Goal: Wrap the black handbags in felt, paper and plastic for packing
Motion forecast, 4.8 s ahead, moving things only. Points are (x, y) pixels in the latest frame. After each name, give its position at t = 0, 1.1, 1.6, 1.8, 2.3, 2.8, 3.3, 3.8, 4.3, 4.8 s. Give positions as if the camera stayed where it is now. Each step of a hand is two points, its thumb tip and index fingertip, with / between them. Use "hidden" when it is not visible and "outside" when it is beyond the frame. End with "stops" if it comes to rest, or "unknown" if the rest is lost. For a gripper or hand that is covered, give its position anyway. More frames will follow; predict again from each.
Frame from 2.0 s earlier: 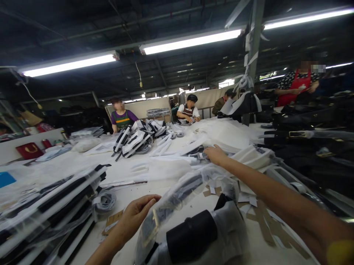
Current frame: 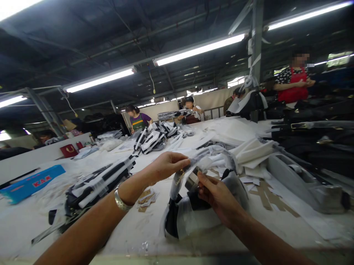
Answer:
black handbag wrapped in white felt: (200, 206) (199, 211) (201, 207) (196, 205) (192, 207) (195, 205) (192, 205) (191, 211) (193, 210) (194, 211)
coiled strap in clear plastic: (194, 180) (196, 172) (190, 163) (189, 159) (191, 170) (189, 169) (188, 169) (197, 165) (201, 165) (201, 167)
brown and white paper strip: hidden hidden hidden hidden hidden (240, 165) (209, 175) (190, 170) stops
left hand: (192, 161)/(192, 167) (195, 167)/(192, 174) (185, 160)/(184, 165) (185, 155)/(183, 157) (187, 167)/(186, 171) (183, 166)/(185, 167) (186, 166)/(189, 170) (195, 177)/(198, 172) (196, 180)/(196, 168) (198, 179)/(197, 179)
right hand: (198, 173)/(199, 184) (194, 165)/(191, 173) (244, 174)/(242, 177) (253, 184)/(250, 184) (251, 188)/(252, 191) (239, 162)/(238, 163) (214, 181)/(211, 187) (195, 176)/(195, 185) (197, 171)/(194, 182) (198, 174)/(198, 186)

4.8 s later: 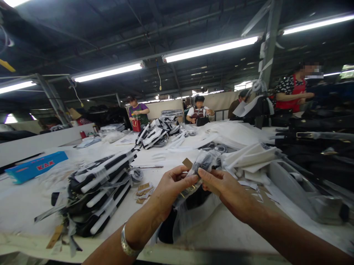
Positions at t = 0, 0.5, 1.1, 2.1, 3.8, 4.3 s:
black handbag wrapped in white felt: (191, 208) (191, 210) (201, 209) (210, 205) (205, 196) (204, 198)
coiled strap in clear plastic: (204, 164) (206, 169) (208, 167) (212, 165) (197, 164) (204, 164)
brown and white paper strip: (192, 169) (200, 177) (201, 179) (204, 175) (190, 173) (199, 176)
left hand: (200, 175)/(198, 175) (201, 180)/(202, 179) (200, 182)/(202, 170) (200, 190)/(202, 170) (193, 173)/(186, 170) (198, 179)/(194, 174)
right hand: (200, 171)/(198, 183) (209, 186)/(200, 185) (201, 180)/(197, 175) (205, 178)/(203, 178) (334, 213)/(343, 220) (244, 193)/(240, 199)

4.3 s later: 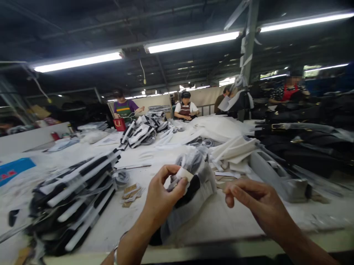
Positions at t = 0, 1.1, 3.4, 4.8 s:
black handbag wrapped in white felt: (190, 197) (181, 215) (180, 203) (180, 203)
coiled strap in clear plastic: (190, 162) (197, 167) hidden (196, 212)
brown and white paper strip: (185, 175) (188, 180) (196, 198) (196, 198)
brown hang tag with string: hidden hidden (130, 186) (159, 182)
left hand: (183, 179)/(180, 173) (188, 183)/(186, 178) (131, 176)/(128, 175) (166, 159)/(170, 155)
right hand: (229, 189)/(225, 195) (190, 181)/(197, 199) (188, 213)/(171, 207) (174, 149)/(172, 146)

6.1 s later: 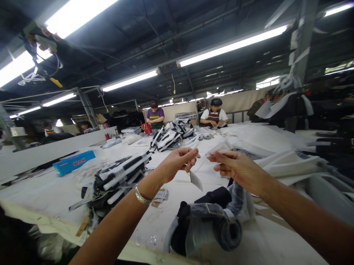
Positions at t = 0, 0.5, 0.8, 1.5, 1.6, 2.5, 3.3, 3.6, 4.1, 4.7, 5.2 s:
brown hang tag with string: (196, 180) (196, 174) (223, 183) (240, 187) (236, 184) (224, 203) (228, 191) (224, 191) (229, 197) hidden hidden
left hand: (199, 149)/(200, 158) (214, 160)/(210, 165) (204, 136)/(207, 143) (241, 141)/(250, 150) (232, 143)/(241, 153) (213, 153)/(218, 161) (205, 159)/(210, 169) (206, 158)/(212, 167) (227, 158)/(234, 171) (208, 190)/(209, 197) (206, 203)/(207, 205)
right hand: (214, 153)/(209, 155) (219, 154)/(217, 164) (217, 164)/(218, 176) (234, 179)/(235, 157) unknown

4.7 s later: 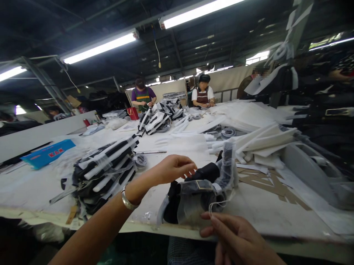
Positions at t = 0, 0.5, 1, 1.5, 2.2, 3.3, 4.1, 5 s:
brown hang tag with string: hidden hidden hidden hidden (211, 209) (191, 181) (167, 174) (170, 184)
left hand: (198, 168)/(199, 174) (195, 181)/(197, 181) (203, 182)/(197, 188) (182, 162)/(182, 167) (191, 176)/(197, 172) (192, 190)/(197, 155) (173, 172)/(162, 152) (188, 223)/(167, 188)
right hand: (209, 212)/(199, 217) (195, 196)/(190, 197) (194, 186)/(196, 168) (198, 196)/(190, 194) (216, 205)/(202, 198) (199, 179)/(189, 176) (202, 189)/(193, 179) (253, 179)/(248, 173)

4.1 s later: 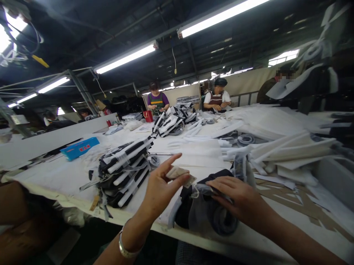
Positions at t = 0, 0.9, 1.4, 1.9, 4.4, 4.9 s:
black handbag wrapped in white felt: (211, 197) (215, 197) (201, 178) (131, 129) (126, 143) (128, 146)
coiled strap in clear plastic: (223, 219) (223, 219) (199, 180) (124, 128) hidden hidden
brown and white paper strip: (240, 192) (240, 192) (194, 167) (127, 119) hidden hidden
brown hang tag with string: (180, 176) (183, 187) (184, 192) (102, 130) (149, 145) (149, 145)
left hand: (187, 174)/(177, 154) (200, 228)/(180, 189) (177, 185)/(172, 183) (100, 130)/(101, 126) (116, 147)/(116, 145) (115, 145)/(113, 143)
right hand: (215, 195)/(206, 183) (274, 192)/(268, 185) unknown

